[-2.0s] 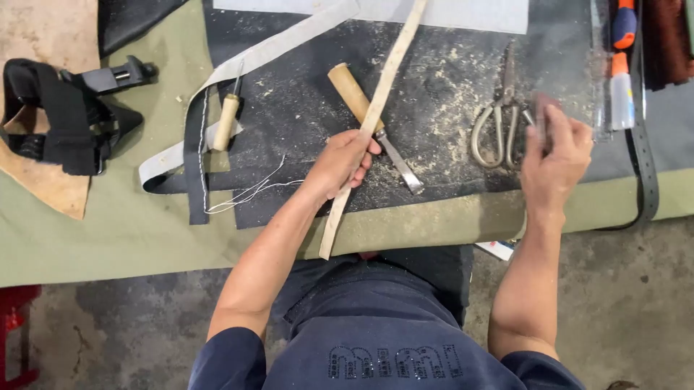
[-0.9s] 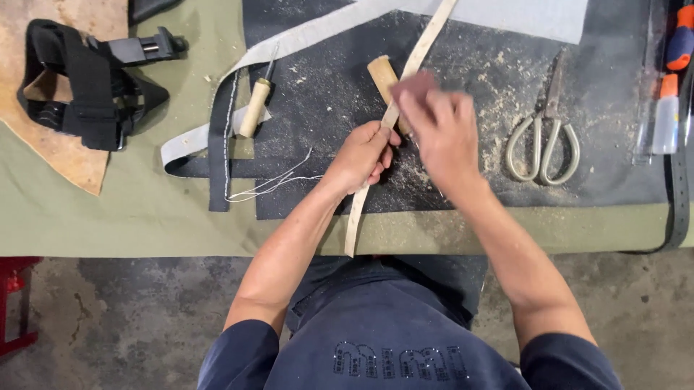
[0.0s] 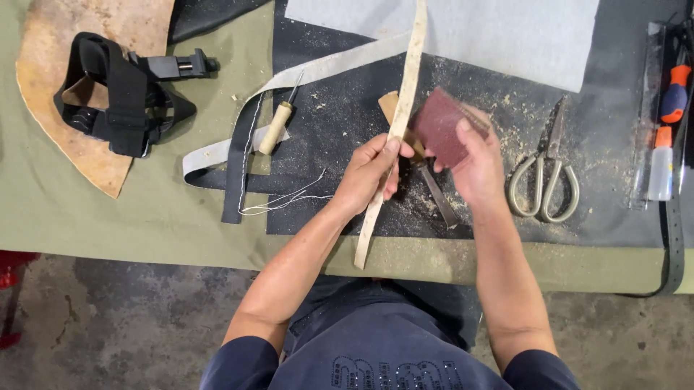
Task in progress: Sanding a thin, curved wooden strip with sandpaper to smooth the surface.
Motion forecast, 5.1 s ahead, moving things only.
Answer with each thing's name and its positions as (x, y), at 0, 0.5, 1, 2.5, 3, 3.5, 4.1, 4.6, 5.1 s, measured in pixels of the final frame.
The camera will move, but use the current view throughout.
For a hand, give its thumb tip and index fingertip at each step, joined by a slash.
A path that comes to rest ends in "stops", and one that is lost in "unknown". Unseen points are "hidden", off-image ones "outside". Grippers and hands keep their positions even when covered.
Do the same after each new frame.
thin pale wooden strip: (402, 114) (434, 129) (455, 133) (411, 136) (373, 104) (422, 108) (457, 138) (465, 147) (388, 149)
folded reddish-brown sandpaper: (445, 128) (444, 143) (441, 147) (454, 138) (420, 148) (449, 166) (428, 172) (484, 144) (512, 123)
left hand: (392, 142)/(409, 152) (413, 167)/(419, 179) (425, 167)/(425, 181) (380, 191)/(394, 201) (398, 149)/(387, 136) (405, 148)/(405, 137) (411, 170)/(405, 188) (386, 207)/(386, 221) (363, 204)/(368, 214)
right hand: (462, 122)/(451, 110) (436, 135)/(438, 135) (429, 143)/(438, 148) (478, 121)/(449, 120) (413, 192)/(422, 146) (451, 144)/(431, 137) (420, 164)/(414, 159) (486, 125)/(478, 129) (526, 106)/(542, 80)

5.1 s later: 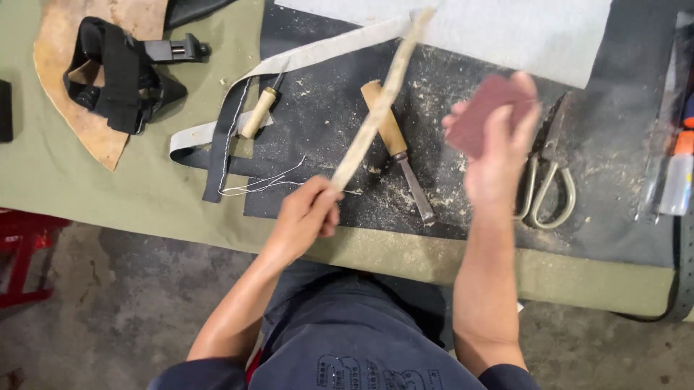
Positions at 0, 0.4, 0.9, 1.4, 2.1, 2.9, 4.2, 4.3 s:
thin pale wooden strip: (363, 139) (404, 138) (442, 103) (453, 103) (403, 175) (393, 159) (401, 212) (374, 201)
folded reddish-brown sandpaper: (488, 117) (423, 144) (418, 154) (423, 156) (447, 145) (396, 209) (528, 135) (599, 120)
left hand: (335, 192)/(339, 203) (390, 164)/(399, 175) (385, 173)/(396, 181) (386, 178)/(396, 194) (371, 202)/(378, 214) (356, 196)/(366, 210) (361, 244)/(364, 257) (338, 238)/(347, 254)
right hand: (501, 98)/(522, 72) (426, 141)/(438, 101) (415, 138)/(408, 136) (404, 146)/(413, 141) (435, 125)/(439, 125) (379, 206)/(382, 182) (513, 111)/(533, 107) (590, 101)/(601, 108)

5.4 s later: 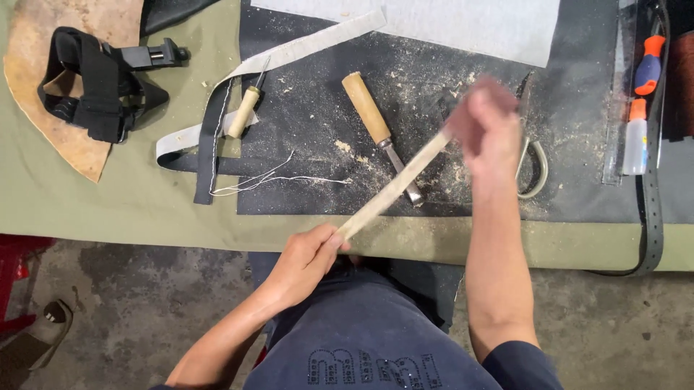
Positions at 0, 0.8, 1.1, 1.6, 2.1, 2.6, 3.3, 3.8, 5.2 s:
thin pale wooden strip: (380, 203) (388, 210) (380, 212) (373, 221) (375, 213) (360, 206) (391, 203) (427, 168) (426, 161)
folded reddish-brown sandpaper: (480, 115) (467, 157) (411, 201) (404, 206) (402, 211) (514, 139) (450, 162) (400, 213) (405, 202)
left hand: (338, 239)/(344, 255) (370, 218)/(367, 242) (373, 207)/(370, 230) (371, 214)/(365, 233) (366, 217)/(357, 231) (345, 215)/(342, 237) (370, 224)/(371, 245) (375, 223)/(381, 239) (374, 216)/(378, 229)
right hand: (475, 89)/(481, 86) (456, 140)/(466, 132) (386, 206)/(399, 177) (381, 213)/(389, 178) (383, 220)/(383, 184) (521, 126)/(507, 111) (443, 147)/(447, 133) (384, 210)/(388, 196) (378, 203)/(390, 180)

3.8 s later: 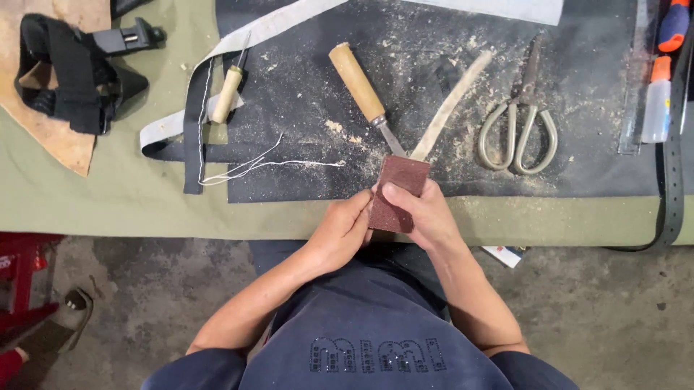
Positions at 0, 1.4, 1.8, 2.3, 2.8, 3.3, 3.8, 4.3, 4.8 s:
thin pale wooden strip: (425, 145) (423, 138) (375, 169) (376, 184) (417, 140) (365, 181) (373, 190) (368, 197) (374, 190)
folded reddish-brown sandpaper: (398, 194) (401, 183) (458, 147) (438, 130) (394, 184) (513, 113) (433, 141) (412, 193) (442, 149)
left hand: (371, 205)/(378, 222) (370, 198)/(374, 212) (351, 199)/(359, 217) (353, 206)/(362, 221) (359, 202)/(365, 220) (338, 216)/(347, 231) (350, 216)/(356, 230) (361, 195)/(347, 215) (358, 205)/(360, 219)
right hand: (381, 192)/(385, 177) (372, 185)/(385, 159) (439, 134)/(455, 113) (427, 118)/(442, 106) (374, 179)/(381, 165) (474, 104)/(484, 92) (419, 129)/(433, 115) (394, 200)/(391, 150) (423, 140)/(438, 123)

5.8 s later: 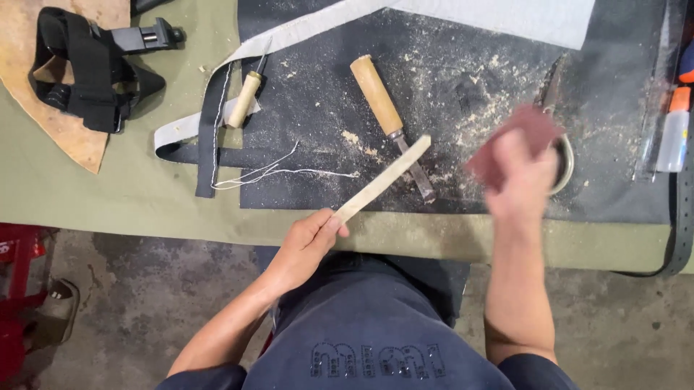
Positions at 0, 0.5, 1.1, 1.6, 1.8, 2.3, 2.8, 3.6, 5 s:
thin pale wooden strip: (367, 195) (378, 214) (381, 214) (399, 232) (404, 225) (407, 225) (400, 223) (397, 227) (400, 210)
folded reddish-brown sandpaper: (513, 146) (466, 161) (431, 206) (440, 208) (457, 197) (486, 183) (427, 219) (500, 189) (436, 209)
left hand: (333, 220)/(345, 238) (350, 232)/(357, 254) (360, 218)/(380, 222) (398, 219)/(399, 240) (398, 217)/(396, 235) (400, 218)/(395, 239) (397, 212)/(395, 231) (387, 220)/(381, 241) (388, 212)/(386, 231)
right hand: (505, 129)/(528, 129) (456, 147)/(468, 132) (418, 206)/(424, 190) (433, 203)/(435, 186) (451, 182)/(449, 168) (483, 170)/(480, 159) (408, 215)/(421, 195) (491, 175)/(499, 169) (420, 200)/(432, 188)

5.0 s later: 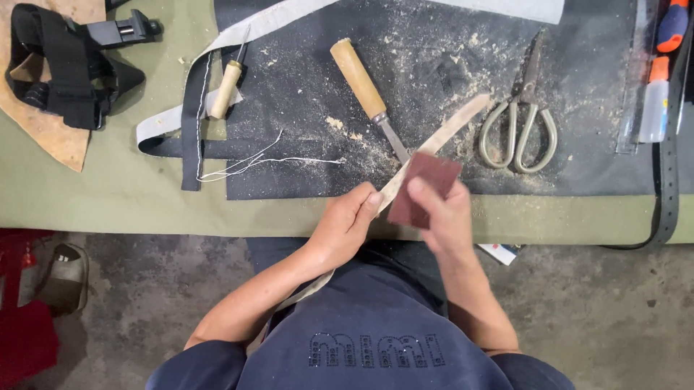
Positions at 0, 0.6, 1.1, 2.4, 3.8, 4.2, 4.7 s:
thin pale wooden strip: (388, 193) (381, 190) (386, 193) (384, 202) (373, 198) (340, 203) (359, 214)
folded reddish-brown sandpaper: (424, 190) (511, 138) (494, 129) (427, 179) (398, 208) (535, 141) (472, 154)
left hand: (377, 195)/(375, 214) (361, 204)/(358, 223) (366, 208)/(359, 228) (374, 207)/(373, 221) (364, 206)/(364, 215) (332, 214)/(333, 222) (345, 221)/(344, 234)
right hand: (408, 182)/(420, 170) (513, 125)/(522, 117) (491, 114)/(499, 102) (413, 168)/(418, 156) (380, 205)/(388, 187) (536, 128)/(535, 122) (455, 150)/(464, 140)

